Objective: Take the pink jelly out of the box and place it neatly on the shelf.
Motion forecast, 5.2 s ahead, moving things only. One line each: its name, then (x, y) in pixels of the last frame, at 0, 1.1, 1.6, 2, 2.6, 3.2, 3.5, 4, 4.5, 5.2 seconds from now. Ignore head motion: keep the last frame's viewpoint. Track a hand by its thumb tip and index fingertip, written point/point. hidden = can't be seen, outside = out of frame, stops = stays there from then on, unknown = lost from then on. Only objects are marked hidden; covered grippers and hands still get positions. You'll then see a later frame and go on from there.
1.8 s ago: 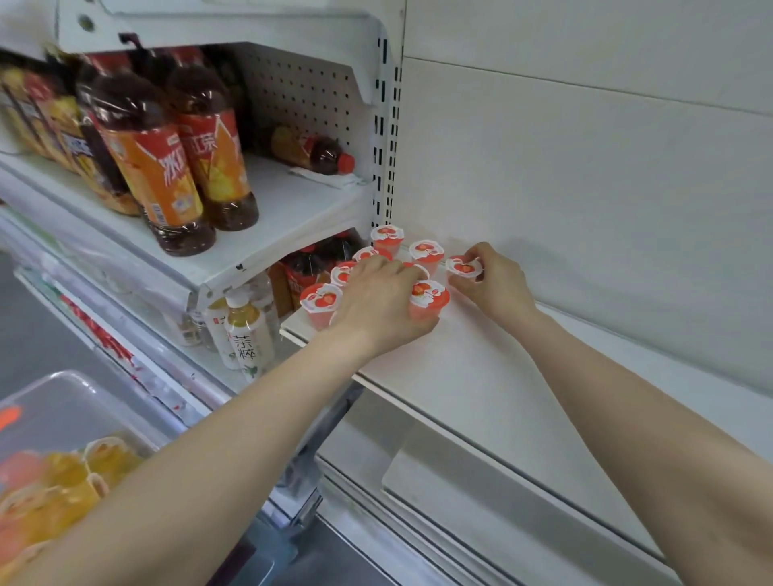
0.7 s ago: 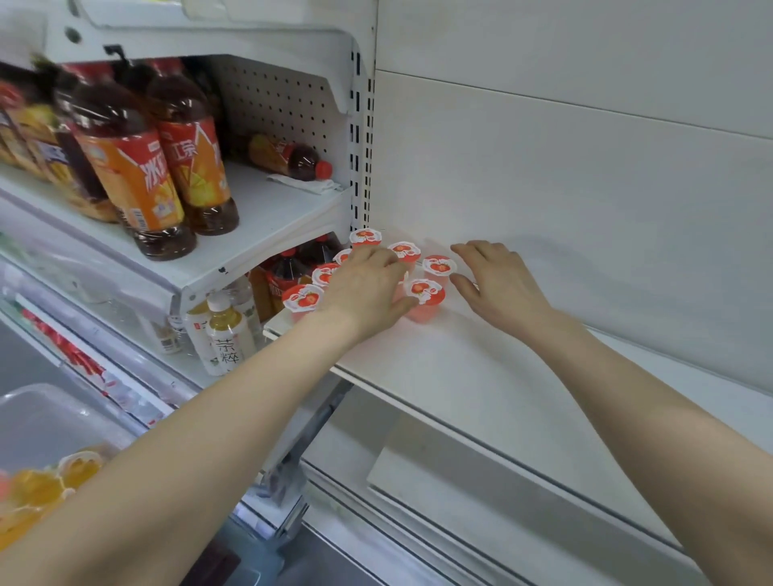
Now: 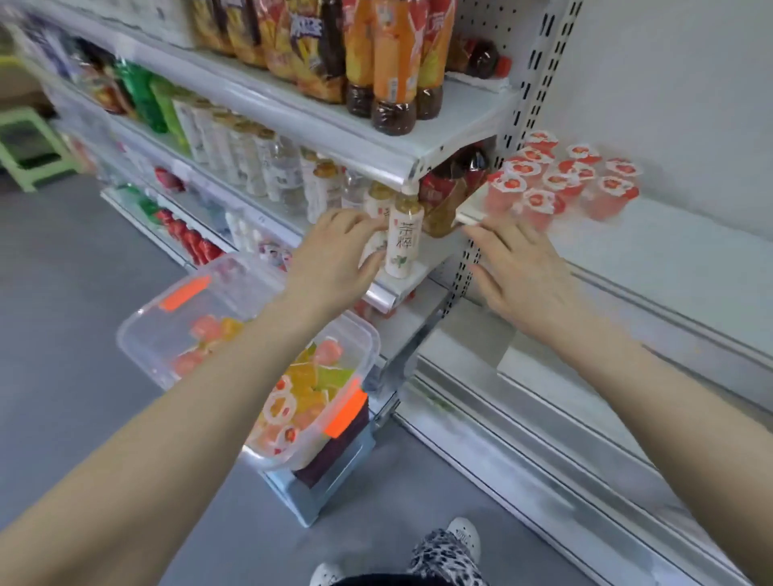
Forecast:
pink jelly cup: hidden hidden (322, 346) (336, 343) (427, 294) (671, 212) (619, 217) (604, 200) stops
pink jelly cup: hidden (266, 380) (277, 383) (267, 359) (348, 305) (564, 240) (570, 230) (598, 228) (598, 220) (587, 223)
left hand: (377, 252)/(379, 225) (250, 377)/(251, 355) (260, 387)/(287, 368) (268, 364)/(274, 341) (367, 316)/(348, 284) (566, 260)/(559, 214) (570, 250)/(559, 201) (602, 244)/(579, 210) (607, 233)/(569, 205) (547, 221)/(537, 178)
right hand: (477, 265)/(475, 230) (315, 345)/(307, 332) (330, 354)/(327, 335) (326, 341)/(332, 326) (414, 304)/(420, 266) (646, 230)/(667, 209) (606, 233)/(616, 213) (603, 225)/(613, 203) (644, 218)/(636, 186) (611, 218)/(614, 177)

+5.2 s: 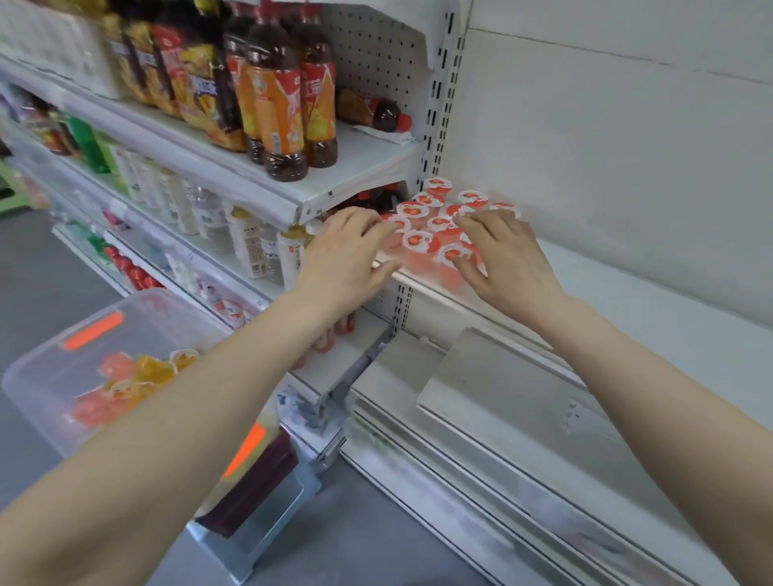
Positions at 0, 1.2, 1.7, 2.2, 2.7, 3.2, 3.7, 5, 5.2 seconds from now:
pink jelly cup: (112, 412) (112, 412) (114, 404) (178, 357) (192, 353) (268, 330) (472, 289) (550, 222) (557, 221)
pink jelly cup: (98, 408) (98, 408) (98, 408) (113, 397) (130, 385) (206, 339) (374, 278) (521, 212) (538, 214)
left hand: (399, 260)/(394, 222) (77, 418)/(82, 407) (55, 399)/(59, 385) (95, 404)/(112, 387) (131, 389)/(129, 374) (206, 352)/(204, 325) (382, 304)/(388, 250) (533, 225)/(521, 199) (551, 227)/(534, 200)
right hand: (461, 257)/(463, 222) (149, 421)/(148, 395) (102, 415)/(115, 397) (170, 372)/(179, 353) (179, 365)/(191, 342) (260, 348)/(271, 320) (449, 295)/(471, 279) (536, 233)/(543, 222) (548, 232)/(548, 218)

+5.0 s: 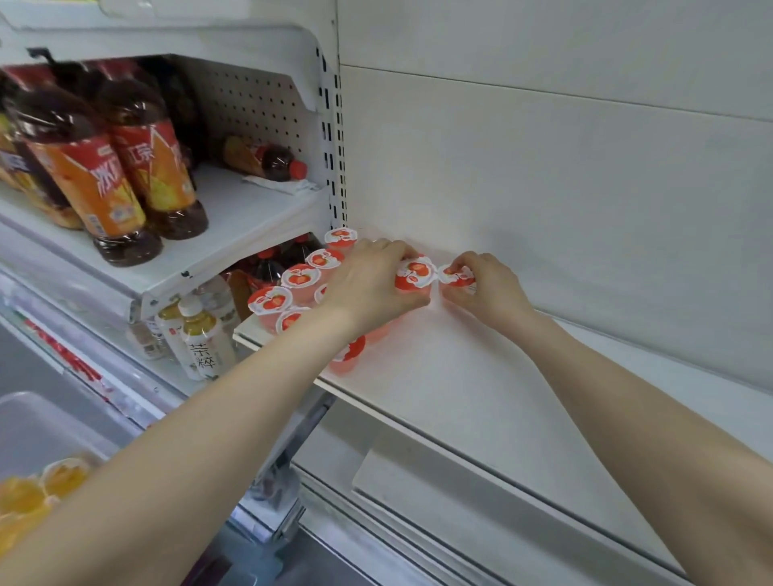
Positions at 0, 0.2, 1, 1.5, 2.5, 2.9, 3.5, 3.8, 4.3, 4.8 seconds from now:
pink jelly cup: (415, 274) (434, 276) (439, 300) hidden hidden hidden hidden hidden hidden hidden
pink jelly cup: outside outside outside outside outside outside (49, 489) stops
left hand: (427, 292)/(414, 258) (447, 293)/(429, 258) (450, 311)/(431, 271) (303, 315)/(297, 274) outside outside outside outside outside outside
right hand: (445, 290)/(454, 274) (457, 289)/(458, 270) (488, 283)/(485, 257) (376, 299)/(378, 266) outside outside (27, 509)/(29, 479) (30, 509)/(31, 486) (35, 516)/(38, 486) (36, 515)/(31, 485)

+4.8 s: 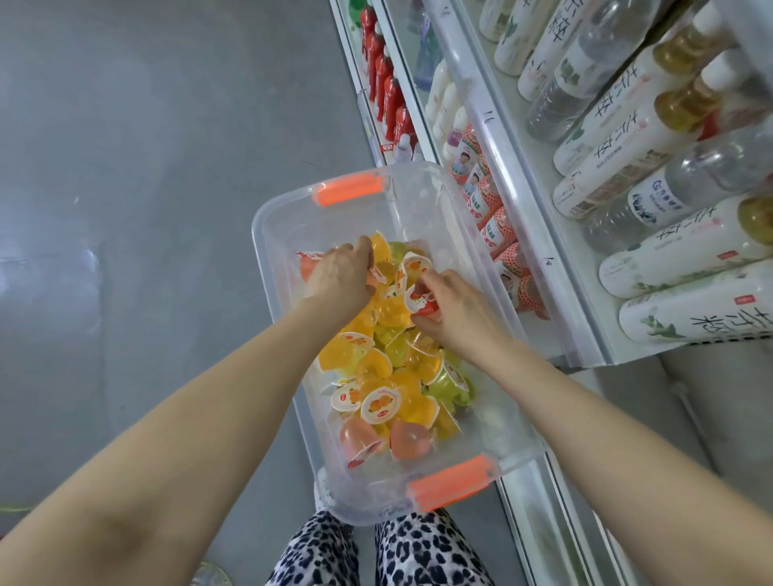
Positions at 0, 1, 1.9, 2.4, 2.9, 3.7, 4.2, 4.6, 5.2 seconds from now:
pink jelly cup: (423, 302) outside outside outside outside stops
pink jelly cup: (373, 278) (568, 540) outside outside outside outside stops
pink jelly cup: (360, 440) (360, 440) (360, 440) (360, 440) (360, 440) (360, 440) (360, 440) (362, 442) (413, 347)
left hand: (367, 281)/(363, 260) outside/(575, 539) outside outside outside outside (313, 380)/(324, 343) (309, 361)/(313, 344) (327, 294)/(330, 267)
right hand: (412, 320)/(416, 285) outside outside outside outside outside (446, 474)/(453, 421) (366, 459)/(341, 413) (397, 361)/(403, 318)

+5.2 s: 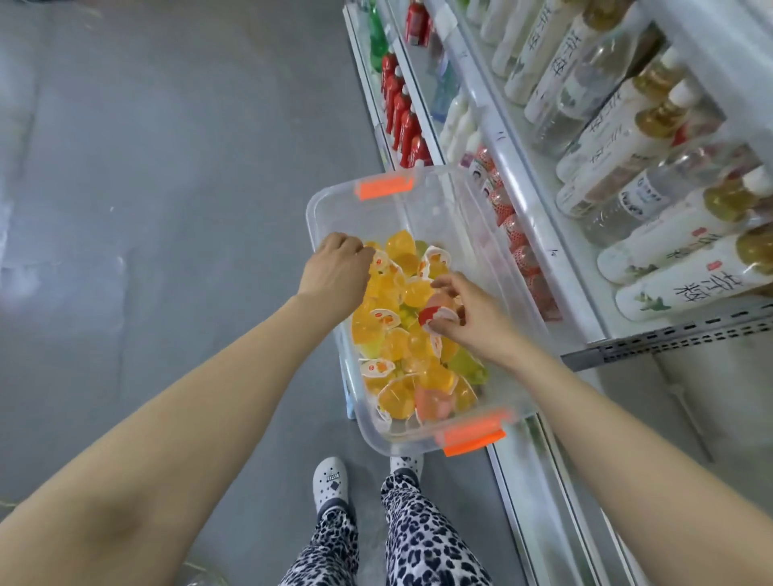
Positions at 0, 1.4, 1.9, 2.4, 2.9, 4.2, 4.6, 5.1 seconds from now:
pink jelly cup: (440, 314) (557, 353) outside hidden outside outside stops
pink jelly cup: hidden (432, 305) (724, 476) outside outside outside outside outside
left hand: (366, 269)/(368, 247) (434, 332)/(436, 283) (738, 542)/(765, 452) outside outside outside outside (703, 452)/(730, 383)
right hand: (426, 324)/(432, 288) (522, 351)/(555, 319) outside outside outside outside outside outside

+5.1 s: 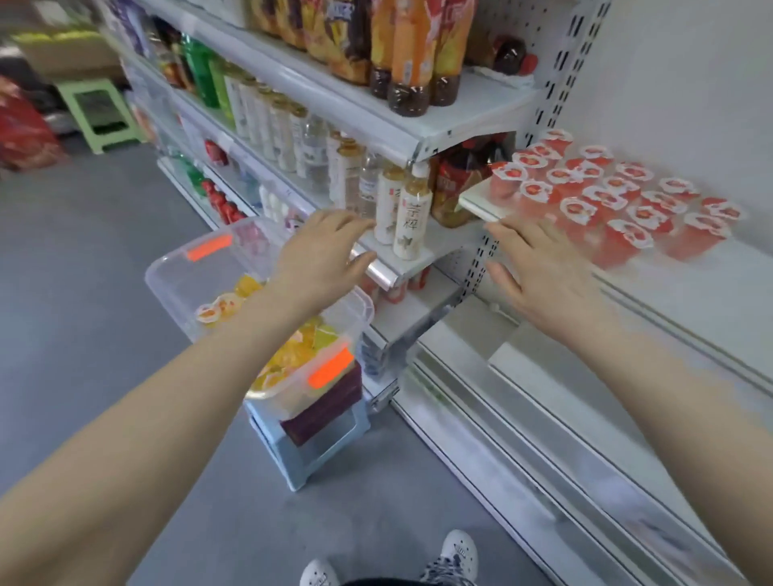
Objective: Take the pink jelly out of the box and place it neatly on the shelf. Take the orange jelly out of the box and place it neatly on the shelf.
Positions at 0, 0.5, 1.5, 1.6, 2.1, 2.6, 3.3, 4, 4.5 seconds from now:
pink jelly cup: (297, 367) (297, 367) (305, 297) (309, 298) (311, 299) (332, 284) (651, 236) (711, 251) (705, 237)
orange jelly cup: hidden hidden hidden hidden (278, 334) (270, 313) (490, 257) (641, 254) (673, 262)
left hand: (370, 253)/(367, 221) (241, 340)/(241, 324) (262, 333)/(261, 312) (278, 335)/(273, 312) (283, 342)/(272, 317) (282, 328)/(271, 306) (505, 275)/(496, 248) (658, 273)/(635, 239) (689, 279)/(661, 240)
right hand: (492, 259)/(494, 229) (312, 344)/(306, 325) (300, 306)/(307, 288) (309, 306)/(309, 284) (313, 316)/(311, 286) (331, 304)/(336, 274) (620, 249)/(647, 219) (685, 272)/(701, 246) (681, 258)/(700, 234)

